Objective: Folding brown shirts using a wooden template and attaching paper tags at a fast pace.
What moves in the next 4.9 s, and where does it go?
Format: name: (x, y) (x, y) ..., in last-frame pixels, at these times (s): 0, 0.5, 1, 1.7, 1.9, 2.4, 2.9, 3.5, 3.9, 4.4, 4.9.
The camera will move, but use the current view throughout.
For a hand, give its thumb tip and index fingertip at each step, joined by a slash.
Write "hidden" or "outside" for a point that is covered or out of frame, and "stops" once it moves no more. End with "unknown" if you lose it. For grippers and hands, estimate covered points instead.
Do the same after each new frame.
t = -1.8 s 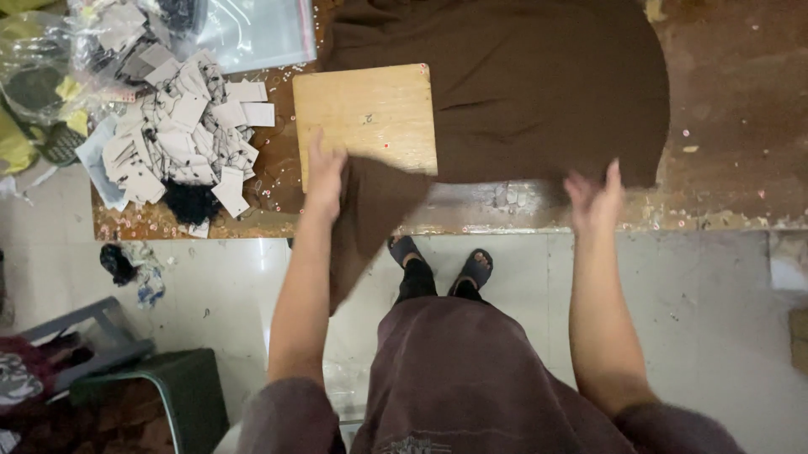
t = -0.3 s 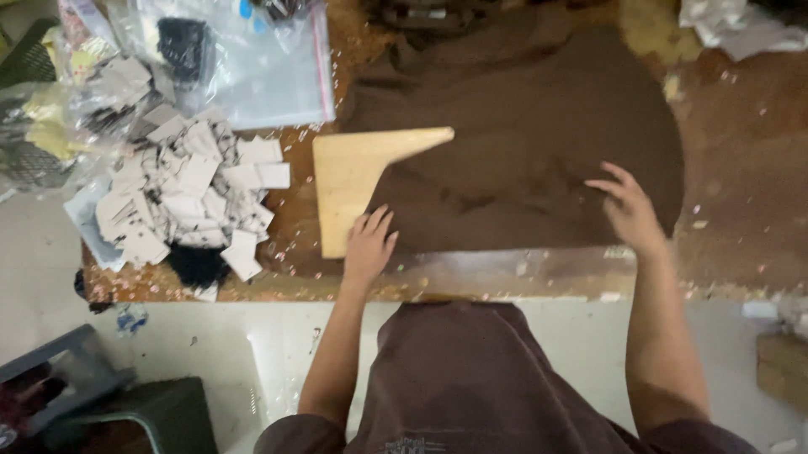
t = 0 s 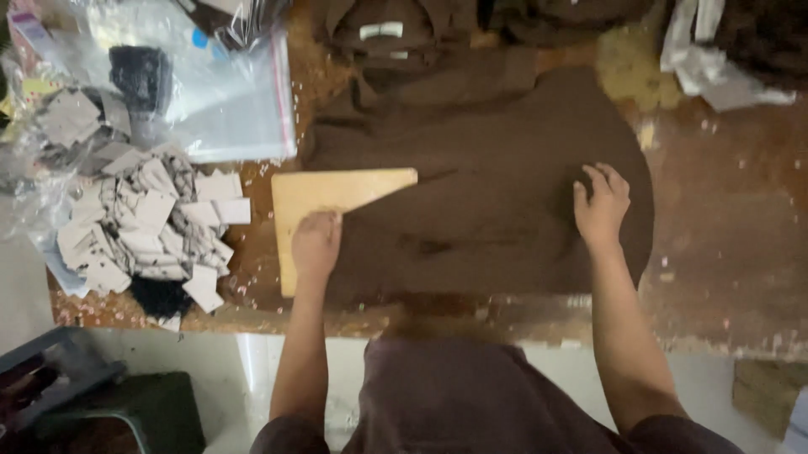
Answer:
brown shirt: (480, 189) (481, 184) (473, 239) (435, 298) (450, 281) (444, 301) (453, 279) (466, 269) (481, 253) (483, 247) (451, 253)
left hand: (337, 221)/(334, 218) (347, 136)/(331, 130) (352, 257)/(348, 239) (338, 280)/(350, 283) (374, 291)/(388, 288) (377, 326)/(391, 316) (341, 297)/(341, 285) (391, 297)/(386, 279) (459, 276)/(441, 262) (624, 317)/(621, 283) (529, 303)/(516, 296)
right hand: (580, 184)/(587, 169) (577, 113)/(579, 102) (531, 214)/(537, 210) (366, 433)/(356, 439) (382, 419)/(370, 400) (408, 374)/(377, 356) (379, 245)/(391, 215) (379, 224)/(386, 196) (645, 232)/(667, 211) (621, 218)/(635, 195) (572, 232)/(557, 225)

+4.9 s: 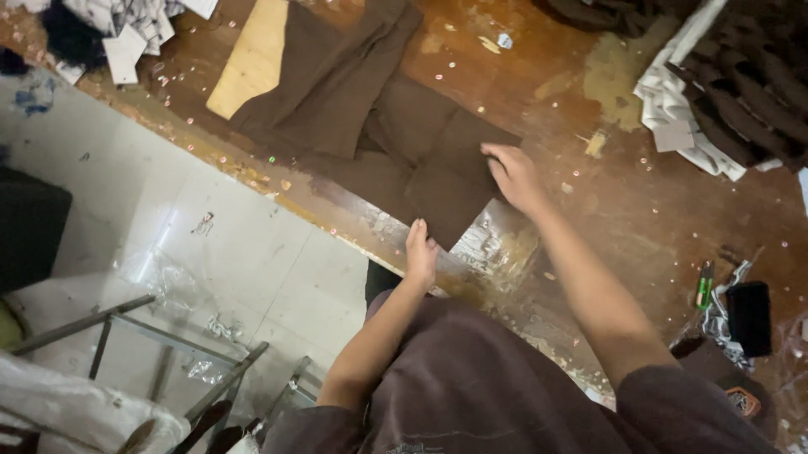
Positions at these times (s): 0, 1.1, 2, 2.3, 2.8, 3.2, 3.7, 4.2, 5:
brown shirt: (379, 126) (267, 95) (294, 107) (313, 112) (321, 112) (311, 99) (236, 42) (237, 30) (268, 43)
wooden folding board: (252, 61) (248, 53) (371, 181) (390, 179) (481, 166) (521, 130) stops
white paper tag: hidden hidden hidden hidden hidden hidden hidden outside (202, 43)
left hand: (423, 214)/(418, 215) (217, 110)/(229, 120) (285, 192)/(286, 182) (296, 186)/(284, 179) (315, 180)/(312, 184) (275, 154)/(273, 157) (179, 67)/(188, 72) (196, 76)/(205, 82) (228, 110)/(233, 112)
right hand: (492, 160)/(483, 148) (240, 15)/outside (343, 101)/(337, 94) (385, 169)/(391, 168) (519, 207)/(521, 205) (451, 135)/(480, 118) (240, 26)/(267, 11) outside (192, 37)/(192, 29)

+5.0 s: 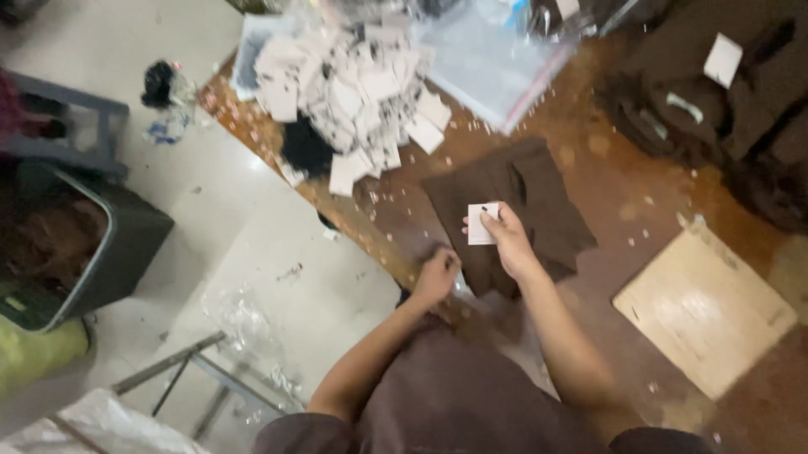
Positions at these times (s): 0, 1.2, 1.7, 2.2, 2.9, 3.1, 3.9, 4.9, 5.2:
brown shirt: (511, 212) (511, 226) (505, 222) (507, 221) (513, 226) (517, 239) (511, 234) (502, 232) (504, 222)
white paper tag: (482, 223) hidden (568, 322) (556, 320) (542, 327) (538, 323) (530, 323) (526, 270) (513, 254)
left hand: (457, 260)/(456, 258) (533, 301)/(528, 288) (524, 286)/(521, 268) (523, 289)/(524, 286) (521, 271)/(508, 243) (540, 297)/(541, 263) (532, 301)/(540, 266) (477, 276)/(450, 270) (510, 256)/(473, 241)
right hand: (476, 217)/(474, 209) (600, 314)/(609, 305) (528, 283)/(524, 282) (519, 292)/(519, 284) (534, 309)/(535, 306) (541, 302)/(540, 300) (529, 294)/(530, 290) (542, 257)/(542, 228) (537, 210)/(555, 207)

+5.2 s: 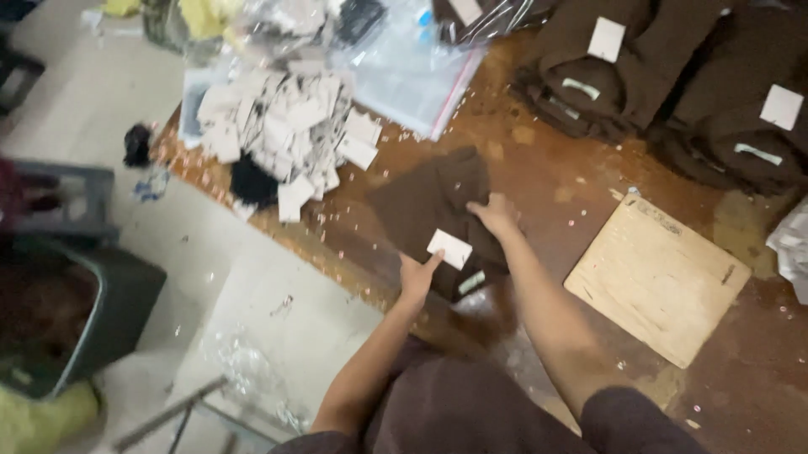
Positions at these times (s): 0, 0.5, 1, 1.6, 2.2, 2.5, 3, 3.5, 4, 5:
brown shirt: (439, 221) (638, 29) (602, 72) stops
white paper tag: (448, 248) (625, 35) (619, 27) (619, 27) (619, 27) (619, 27) (619, 27) (619, 27) (619, 27) hidden
brown shirt: hidden hidden hidden outside outside outside outside outside outside (572, 296)
left hand: (440, 251)/(410, 242) (613, 17)/outside (477, 175)/(472, 156) outside/(295, 445) outside outside outside outside outside/(286, 442) (376, 300)/(365, 316)
right hand: (467, 204)/(488, 199) (720, 10)/outside (558, 206)/(572, 195) (379, 388)/(372, 372) outside outside outside outside outside (558, 172)/(552, 160)

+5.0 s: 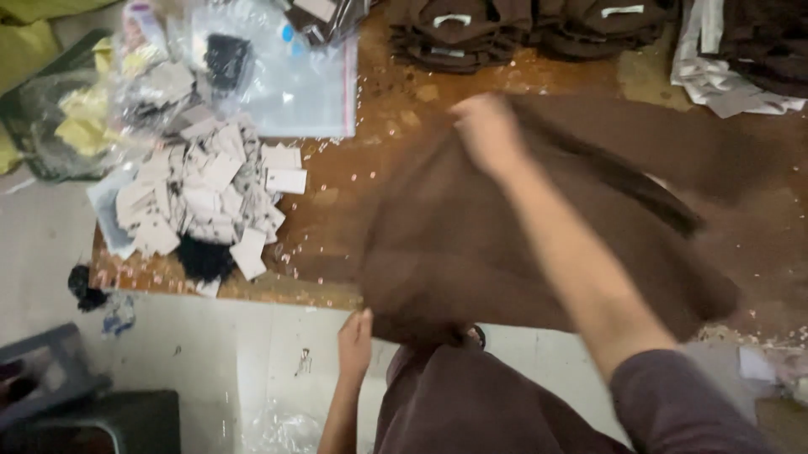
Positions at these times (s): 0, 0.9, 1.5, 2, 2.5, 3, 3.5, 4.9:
wooden folding board: (601, 169) (601, 169) (685, 164) (780, 255) (382, 216) stops
brown shirt: (530, 221) (525, 187) (523, 205) (510, 202) (507, 209) (507, 209) (511, 255) (508, 194)
left hand: (366, 313)/(364, 332) (470, 127)/(464, 103) (555, 192)/(547, 165) (421, 235)/(424, 228) (307, 268)/(304, 256) (304, 293)/(296, 281) (371, 359)/(373, 350) (431, 289)/(434, 280)
right hand: (462, 121)/(452, 114) (622, 129)/(637, 112) (705, 196)/(721, 197) (767, 296)/(758, 290) (432, 256)/(445, 243) (576, 344)/(591, 347) (536, 339)/(528, 323) (440, 270)/(447, 270)

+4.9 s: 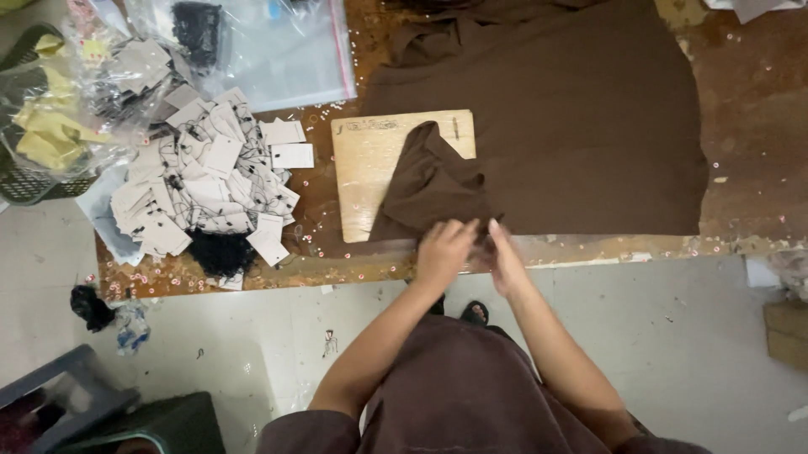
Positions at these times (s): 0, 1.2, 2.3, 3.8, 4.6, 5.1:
brown shirt: (543, 126) (559, 118) (544, 101) (552, 158) (524, 166) (536, 166)
left hand: (474, 239)/(475, 229) (432, 203)/(427, 190) (426, 43)/(404, 35) (504, 164)/(502, 163) (427, 210)/(412, 188) (495, 178)/(482, 146)
right hand: (482, 218)/(485, 218) (663, 161)/(671, 149) (632, 9)/outside (660, 256)/(609, 254) (435, 137)/(442, 113) (471, 119)/(475, 94)

